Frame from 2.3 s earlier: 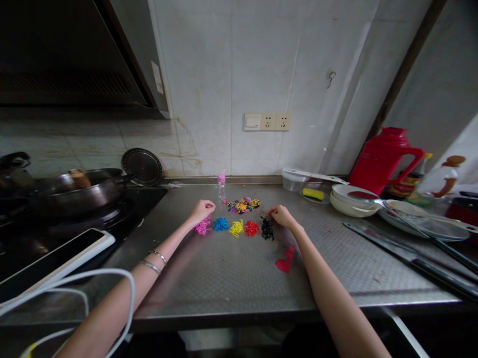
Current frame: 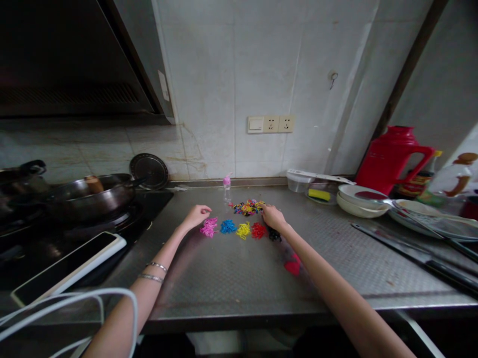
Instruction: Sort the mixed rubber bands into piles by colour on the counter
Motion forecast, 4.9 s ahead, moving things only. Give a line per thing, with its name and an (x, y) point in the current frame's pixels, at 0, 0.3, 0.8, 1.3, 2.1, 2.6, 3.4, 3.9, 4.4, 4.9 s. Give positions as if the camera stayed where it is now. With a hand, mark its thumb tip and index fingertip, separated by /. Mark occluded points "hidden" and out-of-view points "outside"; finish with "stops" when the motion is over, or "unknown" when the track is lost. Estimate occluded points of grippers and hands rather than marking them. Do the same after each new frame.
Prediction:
pink rubber band: (262, 209) (247, 205) (217, 215) hidden hidden hidden hidden hidden hidden hidden
pink rubber band: hidden hidden hidden hidden (237, 212) (234, 210) (232, 210) (224, 209) hidden hidden
left hand: (209, 214)/(212, 212) (209, 213)/(212, 211) (206, 213)/(210, 211) (216, 215)/(219, 214) (236, 214)/(238, 213) (235, 210)/(236, 210) (232, 211)/(234, 212) (224, 210)/(226, 210) (208, 214)/(209, 213) (202, 212)/(204, 211)
right hand: (264, 212)/(260, 205) (253, 210)/(249, 199) (220, 217)/(217, 204) (279, 208)/(279, 211) (280, 213)/(279, 216) (280, 213)/(278, 216) (280, 214)/(278, 216) (279, 214)/(278, 216) (278, 214)/(278, 215) (262, 213)/(261, 212)

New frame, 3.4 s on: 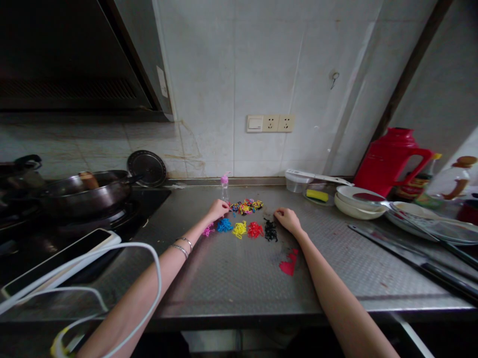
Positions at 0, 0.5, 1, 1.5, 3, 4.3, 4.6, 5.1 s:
black rubber band: hidden hidden hidden hidden (257, 204) (261, 208) (267, 214) hidden
left hand: (229, 210)/(231, 211) (221, 209)/(223, 208) (204, 212)/(206, 211) (199, 210)/(201, 209) (201, 209)/(203, 209) (225, 200)/(225, 201) (223, 214)/(224, 214) (233, 212)/(233, 213)
right hand: (277, 214)/(275, 215) (276, 214)/(275, 216) (276, 214)/(275, 215) (259, 213)/(258, 212) (258, 205)/(256, 206) (262, 210)/(261, 212) (270, 212)/(269, 214) (272, 211)/(275, 215)

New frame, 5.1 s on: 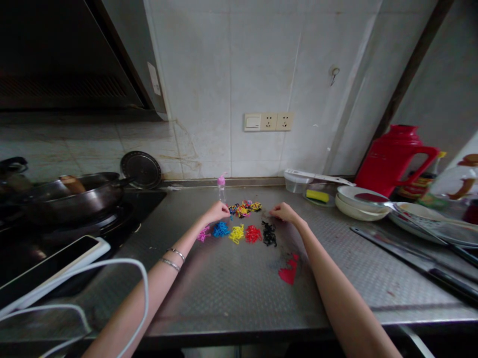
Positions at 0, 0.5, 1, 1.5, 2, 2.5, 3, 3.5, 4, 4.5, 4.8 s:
blue rubber band: hidden (233, 215) (235, 214) (223, 219) hidden hidden hidden hidden hidden hidden hidden
pink rubber band: hidden hidden hidden hidden hidden (248, 214) (247, 213) (238, 211) (203, 215) hidden hidden
left hand: (230, 215)/(230, 217) (232, 218)/(232, 219) (230, 217)/(236, 217) (222, 221)/(226, 217) (208, 211)/(209, 209) (203, 210)/(204, 207) (199, 210)/(201, 208) (197, 210)/(199, 214) (195, 208)/(198, 215) (195, 208)/(198, 215) (198, 212)/(201, 216)
right hand: (271, 213)/(274, 217) (270, 214)/(273, 217) (271, 213)/(273, 217) (271, 214)/(273, 217) (254, 213)/(249, 212) (251, 216)/(247, 216) (250, 215)/(246, 212) (242, 210)/(237, 204) (209, 219)/(201, 211) (269, 213)/(265, 208) (275, 217)/(271, 211)

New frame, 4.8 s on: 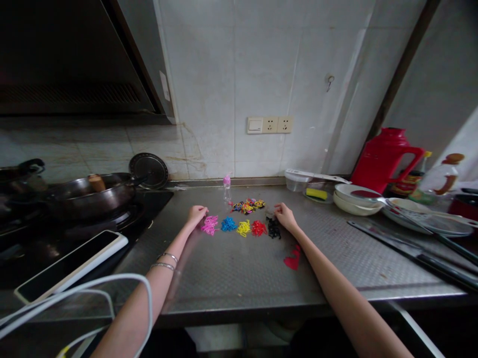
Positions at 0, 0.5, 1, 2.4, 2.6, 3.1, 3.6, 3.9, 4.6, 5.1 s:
left hand: (206, 210)/(208, 213) (229, 211)/(229, 211) (231, 210)/(233, 212) (208, 207)/(208, 209) (205, 207)/(206, 209) (204, 208)/(204, 210) (204, 210)/(204, 211) (203, 210)/(204, 211) (204, 210)/(205, 211) (222, 207)/(223, 209)
right hand: (278, 213)/(274, 208) (279, 213)/(274, 209) (278, 212)/(273, 210) (277, 214)/(271, 213) (276, 214)/(271, 213) (270, 207)/(266, 204) (265, 208)/(263, 207) (268, 206)/(266, 206) (280, 216)/(274, 213) (285, 216)/(279, 213)

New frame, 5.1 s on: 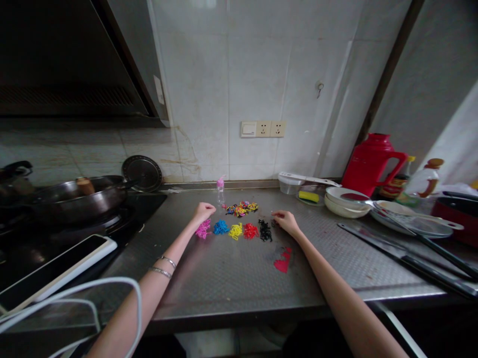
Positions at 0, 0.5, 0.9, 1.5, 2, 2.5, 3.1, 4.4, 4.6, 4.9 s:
yellow rubber band: hidden (233, 212) (234, 213) (244, 217) hidden hidden hidden hidden hidden hidden
yellow rubber band: hidden hidden hidden hidden hidden hidden hidden (242, 212) (236, 221) hidden
left hand: (215, 210)/(216, 211) (235, 214)/(234, 215) (233, 214)/(234, 216) (243, 217)/(244, 219) (238, 216)/(239, 218) (201, 212)/(202, 215) stops
right hand: (277, 219)/(272, 216) (278, 219)/(272, 216) (277, 218)/(273, 215) (278, 219)/(273, 216) (277, 219)/(272, 216) (277, 219)/(273, 216) (263, 207)/(261, 206) (244, 214)/(239, 213) (242, 223)/(234, 222) (251, 215)/(246, 214)

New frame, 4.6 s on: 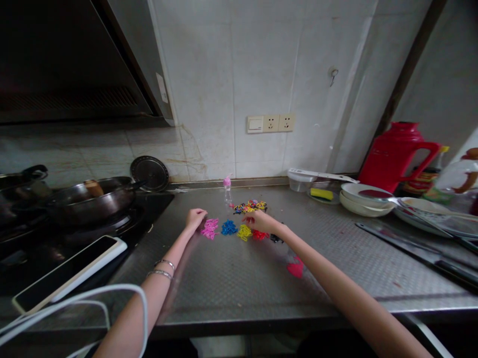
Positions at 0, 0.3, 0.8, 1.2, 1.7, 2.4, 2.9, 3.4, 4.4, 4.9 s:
black rubber band: hidden hidden hidden hidden (234, 212) (274, 224) hidden hidden hidden hidden
black rubber band: hidden hidden hidden hidden hidden hidden hidden (265, 207) (280, 225) hidden
left hand: (206, 213)/(208, 214) (207, 213)/(208, 214) (207, 213)/(208, 215) (224, 211)/(225, 212) (233, 213)/(235, 215) (271, 224)/(273, 225) (254, 219)/(255, 220) (243, 213)/(244, 215) (236, 214)/(237, 216) (233, 215)/(233, 216)
right hand: (251, 223)/(243, 222) (260, 215)/(255, 214) (279, 215)/(275, 215) (280, 215)/(276, 214) (281, 214)/(276, 214) (280, 213)/(275, 212) (273, 208)/(268, 206) (268, 209)/(266, 209) (284, 229)/(279, 229) (285, 227)/(280, 227)

